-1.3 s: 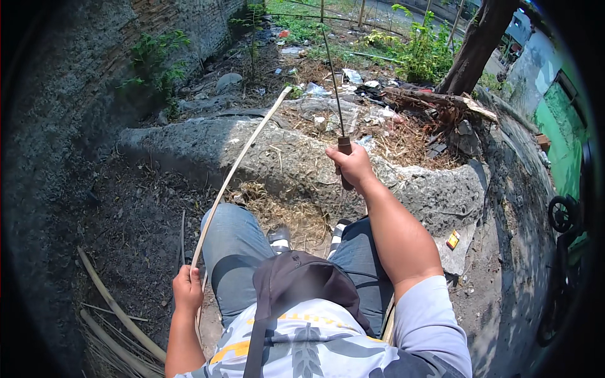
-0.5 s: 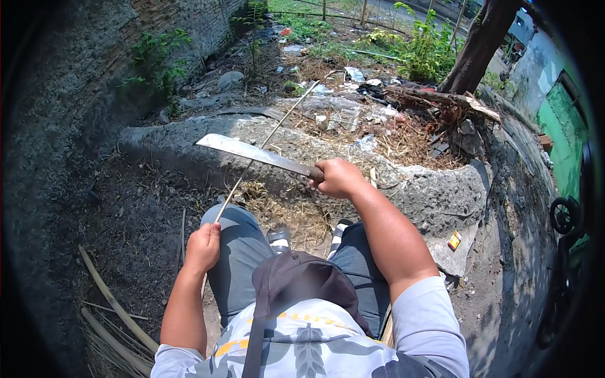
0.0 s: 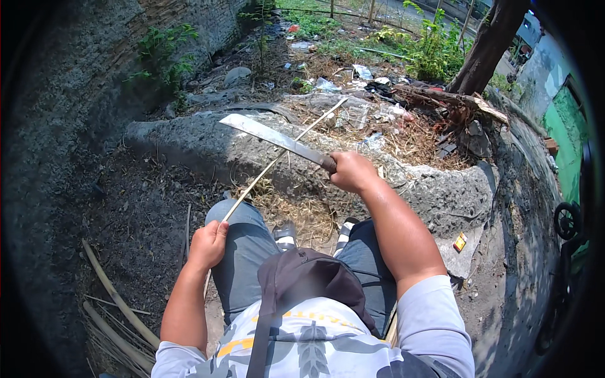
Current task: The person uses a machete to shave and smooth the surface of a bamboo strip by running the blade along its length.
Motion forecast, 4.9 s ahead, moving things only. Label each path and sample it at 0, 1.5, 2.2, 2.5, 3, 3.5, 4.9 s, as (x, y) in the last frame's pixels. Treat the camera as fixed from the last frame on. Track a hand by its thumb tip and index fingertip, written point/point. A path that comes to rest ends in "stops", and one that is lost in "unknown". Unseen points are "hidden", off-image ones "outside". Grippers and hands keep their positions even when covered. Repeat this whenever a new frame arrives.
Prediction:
machete with brown handle: (285, 143) (303, 124) (270, 175) (297, 127) (290, 141) (277, 146) (271, 174)
long thin bamboo strip: (245, 193) (247, 190) (243, 193) (236, 205) (237, 218) (236, 217) (221, 225)
left hand: (225, 221)/(217, 236) (224, 222)/(215, 237) (221, 223)/(213, 238) (212, 239)/(205, 254) (215, 254)/(209, 268) (216, 253)/(210, 265) (204, 265)/(200, 279)
right hand: (333, 175)/(331, 166) (349, 164)/(347, 158) (334, 183)/(329, 174) (349, 163)/(348, 157) (333, 173)/(342, 165) (321, 180)/(331, 173) (325, 184)/(330, 175)

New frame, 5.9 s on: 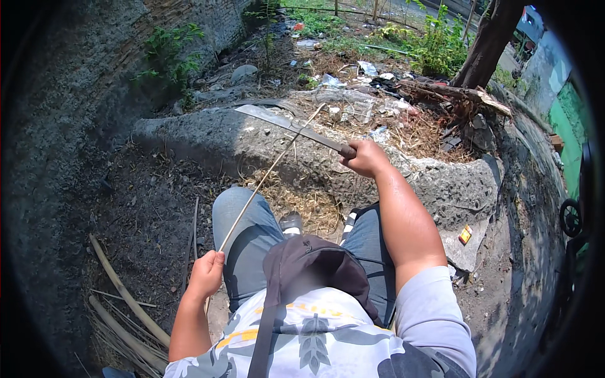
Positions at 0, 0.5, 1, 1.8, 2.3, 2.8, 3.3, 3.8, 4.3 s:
machete with brown handle: (301, 130) (292, 138) (307, 110) (315, 119) (322, 103) (346, 88) (351, 73) (374, 76) (355, 87)
long thin bamboo strip: (240, 215) (232, 213) (228, 213) (242, 222) (232, 224) (217, 202) (234, 188) (274, 194) (272, 195)
left hand: (221, 251)/(216, 267) (213, 251)/(208, 266) (207, 253)/(207, 267) (213, 259)/(210, 272) (206, 261)/(206, 275) (196, 252)/(204, 272) (218, 231)/(223, 247) (257, 223)/(242, 229) (250, 235)/(236, 231)
right hand: (345, 157)/(350, 152) (349, 156)/(349, 151) (347, 152)/(352, 147) (362, 149)/(361, 144) (362, 148)/(363, 144) (361, 139)/(369, 136) (351, 131)/(358, 132) (353, 127)/(354, 131) (341, 131)/(345, 138)

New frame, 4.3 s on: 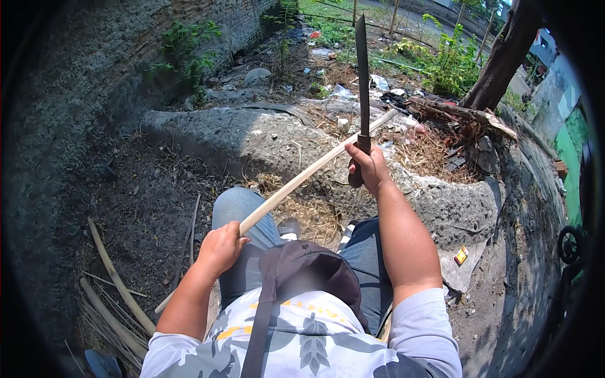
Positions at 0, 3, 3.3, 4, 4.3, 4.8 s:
machete with brown handle: (365, 102) (401, 124) (400, 115) (392, 119) (300, 111) (271, 153)
long thin bamboo strip: (273, 200) (278, 209) (274, 203) (236, 178) (248, 164) (265, 171)
right hand: (347, 144)/(350, 151) (368, 141)/(362, 141) (366, 135)/(359, 135) (368, 140)/(369, 148) (331, 163)/(344, 162) (335, 177)/(332, 167)

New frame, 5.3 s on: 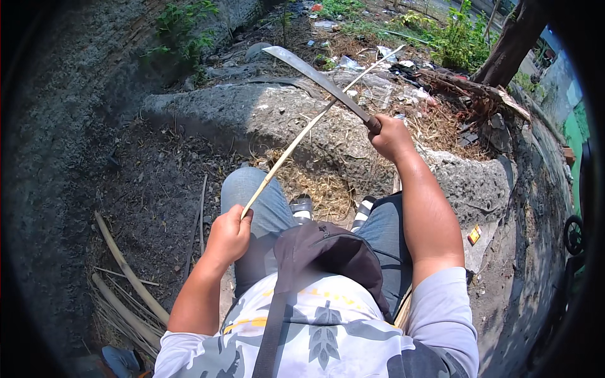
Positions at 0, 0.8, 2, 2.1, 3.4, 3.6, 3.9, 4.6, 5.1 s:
machete with brown handle: (329, 86) (273, 146) (323, 92) (332, 87) (335, 84) (295, 101) (290, 113) (283, 137) (273, 145)
long thin bamboo strip: (284, 157) (283, 157) (277, 168) (277, 170) (281, 173) (276, 165) (271, 157) (280, 156) (288, 157)
left hand: (250, 213)/(244, 222) (255, 214)/(252, 226) (259, 236)/(243, 241) (258, 237)/(241, 242) (249, 230)/(240, 237) (252, 220)/(243, 229) (246, 219)/(240, 233) (269, 231)/(254, 232) (277, 227)/(260, 228)
right hand: (371, 129)/(373, 128) (343, 150)/(343, 145) (366, 139)/(366, 134) (370, 136)/(370, 132) (365, 132)/(368, 126) (353, 140)/(354, 133) (353, 141)/(354, 135) (353, 154)/(349, 146) (347, 152)/(343, 144)

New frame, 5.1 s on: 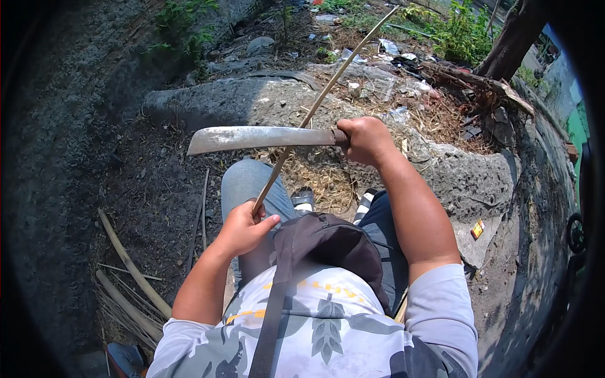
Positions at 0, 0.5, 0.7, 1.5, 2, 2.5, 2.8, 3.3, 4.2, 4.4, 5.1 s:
machete with brown handle: (274, 136) (341, 77) (285, 122) (287, 133) (275, 156) (286, 135) (314, 92) (287, 137) (280, 137) (286, 135) (280, 140)
long thin bamboo strip: (289, 147) (281, 166) (278, 156) (272, 157) (284, 154) (295, 155) (289, 148) (295, 143) (301, 128) (307, 125) (313, 116)
left hand: (278, 218)/(261, 219) (261, 241)/(246, 241) (262, 237)/(248, 238) (254, 235)/(238, 238) (255, 235)/(238, 239) (258, 232)/(242, 235) (259, 235)/(243, 238) (253, 227)/(240, 232) (255, 218)/(247, 215) (258, 216)/(250, 210) (259, 209)/(254, 187)
right hand: (349, 143)/(345, 135) (377, 124)/(376, 120) (357, 139)/(355, 133) (360, 143)/(357, 134) (347, 154)/(341, 145) (351, 152)/(345, 144) (361, 137)/(357, 129) (351, 152)/(346, 143) (348, 152)/(342, 143) (350, 155)/(343, 146) (343, 157)/(338, 148)

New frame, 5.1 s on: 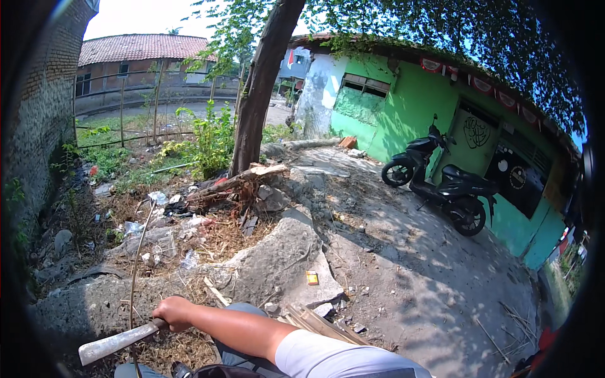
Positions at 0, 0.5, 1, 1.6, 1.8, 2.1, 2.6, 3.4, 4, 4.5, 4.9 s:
machete with brown handle: (126, 338) (131, 341) (129, 338) (125, 340) (120, 335) (121, 319) (121, 344) (111, 337) (140, 359) (139, 356) (128, 340)
long thin bamboo strip: (131, 307) (134, 315) (134, 305) (134, 328) (132, 331) (135, 340) (127, 344) (125, 351) (150, 371) (149, 369) (144, 366)

